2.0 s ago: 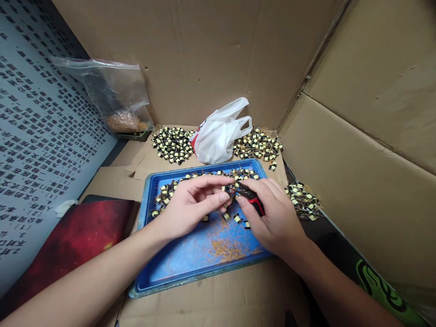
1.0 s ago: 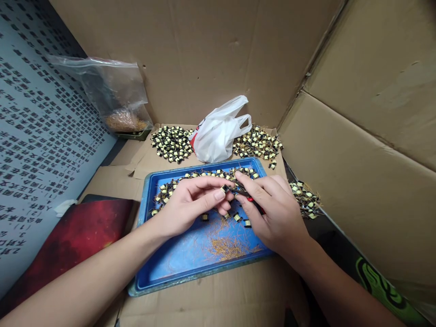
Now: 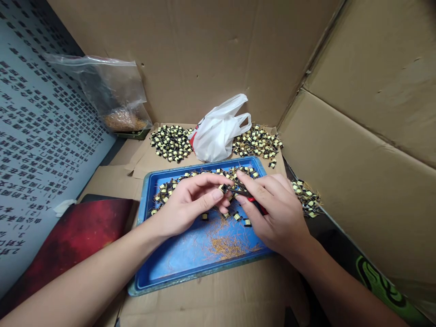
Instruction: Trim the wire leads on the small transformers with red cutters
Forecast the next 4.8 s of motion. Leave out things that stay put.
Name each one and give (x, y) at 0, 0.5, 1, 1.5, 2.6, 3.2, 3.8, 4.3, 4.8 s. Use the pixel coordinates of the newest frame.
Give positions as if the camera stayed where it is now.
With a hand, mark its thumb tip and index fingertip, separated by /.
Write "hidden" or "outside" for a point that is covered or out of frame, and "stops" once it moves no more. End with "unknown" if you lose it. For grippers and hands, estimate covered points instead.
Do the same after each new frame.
red-handled cutters: (248, 196) (248, 196) (249, 194) (248, 197) (247, 202) (243, 213) (242, 211) (240, 209) (244, 209)
small yellow and black transformer: (223, 188) (223, 188) (225, 188) (223, 188) (218, 190) (205, 173) (199, 165) hidden hidden
left hand: (223, 193)/(233, 186) (224, 194)/(233, 187) (224, 193)/(233, 188) (221, 190)/(234, 190) (218, 184)/(228, 185) (205, 172)/(216, 175) (198, 159)/(207, 165) (161, 117)/(163, 115) (209, 185)/(174, 217)
right hand: (241, 197)/(236, 174) (241, 197)/(235, 175) (243, 194)/(237, 173) (240, 196)/(236, 176) (240, 199)/(233, 178) (233, 211)/(224, 190) stops

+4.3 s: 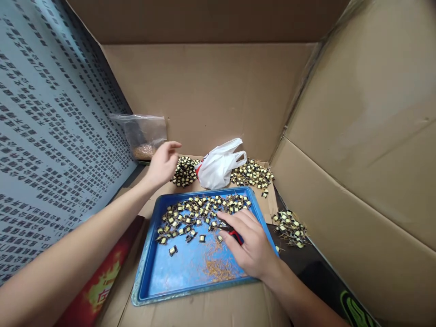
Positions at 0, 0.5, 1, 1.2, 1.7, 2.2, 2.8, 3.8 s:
red-handled cutters: (232, 232) (235, 232) (231, 230) (231, 230) (238, 231) (236, 239) (238, 236) (242, 240)
small yellow and black transformer: (202, 238) (202, 238) (202, 238) (202, 238) (214, 235) (217, 233) (218, 229) (218, 233)
left hand: (179, 155)/(181, 153) (207, 210)/(182, 232) (200, 230)/(202, 232) (208, 252)/(203, 240) (211, 238)/(207, 234) (216, 236)/(219, 230) (216, 234)/(222, 224) (215, 236)/(219, 230)
right hand: (225, 234)/(217, 216) (225, 231)/(219, 216) (224, 231)/(218, 216) (224, 231)/(219, 216) (225, 231)/(221, 215) (217, 240)/(217, 226) (217, 238)/(223, 233) (224, 236)/(221, 238)

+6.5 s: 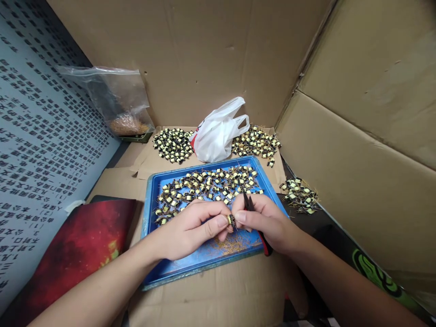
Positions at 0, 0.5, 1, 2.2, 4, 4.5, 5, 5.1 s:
red-handled cutters: (251, 210) (248, 210) (238, 189) hidden (229, 155) stops
small yellow and black transformer: (230, 220) (229, 220) (209, 187) (205, 158) (208, 152) stops
left hand: (232, 220)/(229, 238) (231, 219)/(224, 234) (204, 183)/(200, 203) (205, 155)/(200, 172) unknown
right hand: (233, 217)/(242, 228) (229, 215)/(239, 226) (216, 187)/(220, 190) unknown

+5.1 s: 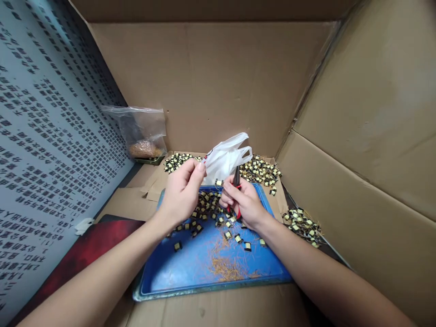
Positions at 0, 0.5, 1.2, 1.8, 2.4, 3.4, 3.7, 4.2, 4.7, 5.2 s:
red-handled cutters: (236, 184) (224, 191) (224, 190) (224, 188) (226, 189) (232, 193) (233, 195) (235, 177) (330, 124) (277, 178)
small yellow and black transformer: (219, 183) (210, 196) (211, 196) (213, 197) (214, 198) (219, 197) (217, 202) (215, 197) (214, 197) (211, 194)
left hand: (206, 166)/(201, 185) (211, 196)/(207, 208) (212, 196)/(206, 209) (213, 196)/(207, 209) (215, 198)/(209, 212) (223, 203)/(222, 211) (219, 205)/(219, 211) (215, 200)/(217, 207) (212, 198)/(216, 201) (209, 197)/(214, 200)
right hand: (221, 182)/(226, 188) (211, 194)/(216, 199) (211, 197)/(218, 202) (211, 196)/(219, 201) (211, 199)/(222, 201) (219, 194)/(225, 201) (221, 198)/(225, 204) (221, 186)/(226, 185) (314, 109)/(317, 115) (267, 167)/(269, 173)

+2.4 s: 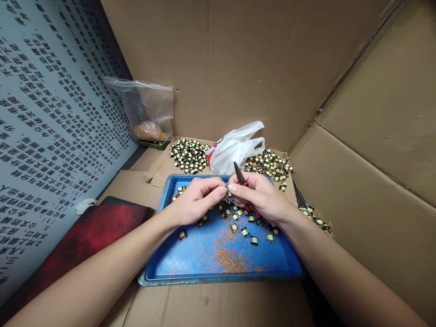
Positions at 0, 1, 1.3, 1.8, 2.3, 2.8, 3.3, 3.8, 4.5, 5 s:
red-handled cutters: (241, 181) (246, 185) (247, 188) (254, 168) (409, 108) (297, 174) (302, 155) (255, 166) (247, 188) (249, 188)
small yellow and black transformer: (228, 189) (232, 189) (228, 193) (226, 188) (226, 188) (223, 185) (221, 185) (218, 184) (226, 193) (225, 191)
left hand: (229, 189)/(220, 203) (235, 195)/(233, 203) (231, 197)/(229, 204) (228, 192)/(227, 199) (224, 189)/(227, 192) (221, 188)/(225, 191) (221, 188)/(226, 191) (220, 184)/(222, 193) (228, 194)/(228, 207) (229, 191)/(220, 207)
right hand: (226, 190)/(235, 193) (233, 186)/(237, 193) (234, 190)/(237, 197) (239, 177)/(242, 177) (394, 86)/(386, 97) (288, 161)/(288, 168) (289, 146)/(289, 147) (244, 169)/(236, 161) (233, 188)/(226, 189) (229, 190)/(226, 188)

